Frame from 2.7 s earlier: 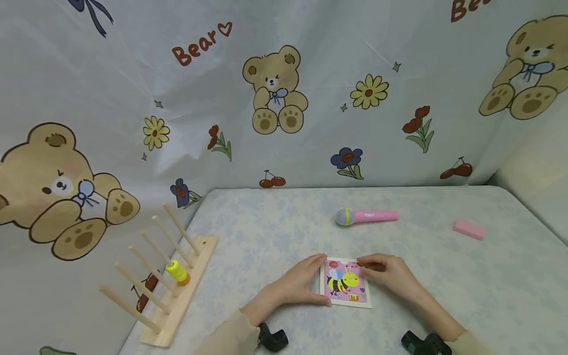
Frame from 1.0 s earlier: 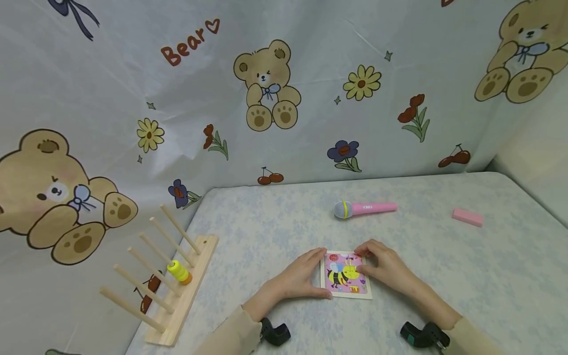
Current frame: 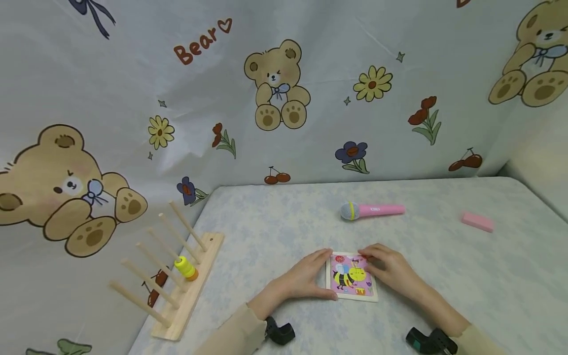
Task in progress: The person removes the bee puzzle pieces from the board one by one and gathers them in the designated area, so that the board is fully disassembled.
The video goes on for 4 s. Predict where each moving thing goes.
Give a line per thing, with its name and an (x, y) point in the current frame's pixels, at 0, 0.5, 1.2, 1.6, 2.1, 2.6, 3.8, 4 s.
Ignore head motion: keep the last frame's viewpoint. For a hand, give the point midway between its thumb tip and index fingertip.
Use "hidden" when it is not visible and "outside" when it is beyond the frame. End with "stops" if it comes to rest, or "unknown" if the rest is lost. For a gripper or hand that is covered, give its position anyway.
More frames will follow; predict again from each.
pink corner puzzle piece with yellow tab: (362, 262) (360, 259) (423, 242) (430, 250) stops
right hand: (365, 261) (367, 258) (431, 241) (439, 248) (435, 245) (374, 261) (367, 276) (366, 276)

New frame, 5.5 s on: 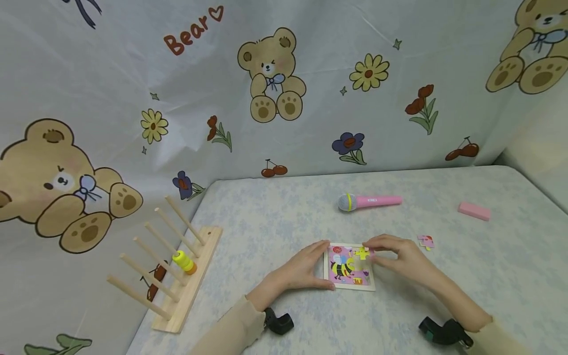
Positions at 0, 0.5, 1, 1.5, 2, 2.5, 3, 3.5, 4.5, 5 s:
yellow and pink bee-face puzzle piece: (365, 253) (424, 253) (433, 261) stops
right hand: (372, 255) (431, 251) (439, 263) (425, 244) (367, 266) (367, 273) (364, 278) stops

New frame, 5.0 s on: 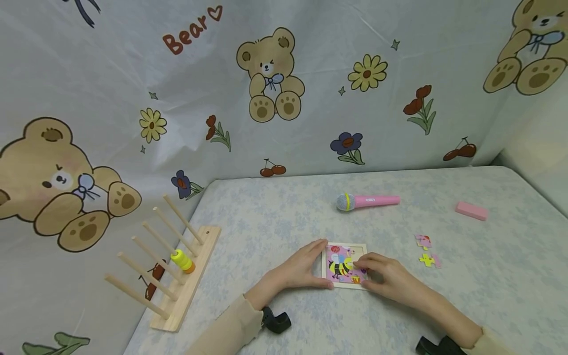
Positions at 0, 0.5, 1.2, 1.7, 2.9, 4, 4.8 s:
pink corner puzzle piece with orange mark: (359, 277) (358, 278) (373, 267) (431, 272) hidden (442, 285) (442, 285)
left hand: (334, 262) (348, 259) (347, 258) (337, 262) unknown
right hand: (361, 276) (361, 277) (377, 267) (434, 271) (370, 247) (354, 254) (351, 253)

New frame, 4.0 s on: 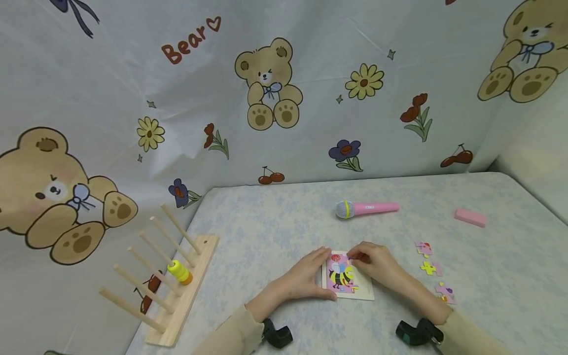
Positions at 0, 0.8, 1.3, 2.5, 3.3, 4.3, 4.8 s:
pink edge puzzle piece with red tab: (345, 260) (346, 259) (346, 258) (345, 258) (373, 237) (393, 237) (391, 237)
right hand: (354, 261) (352, 261) (351, 262) (350, 261) (380, 238) (401, 237) (397, 236)

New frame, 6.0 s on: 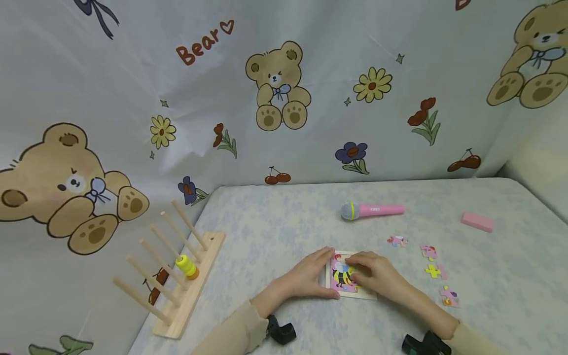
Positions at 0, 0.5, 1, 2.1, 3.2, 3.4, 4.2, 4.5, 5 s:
yellow striped puzzle piece with blue wing: (348, 272) (348, 270) (348, 269) (396, 253) (408, 265) stops
pink edge puzzle piece with bee legs: (351, 288) (351, 288) (351, 288) (351, 288) (351, 288) (351, 288) (344, 284) (344, 283) (356, 272)
right hand: (353, 270) (352, 269) (352, 270) (400, 251) (363, 263) (348, 274) (347, 282) (346, 283) (362, 272)

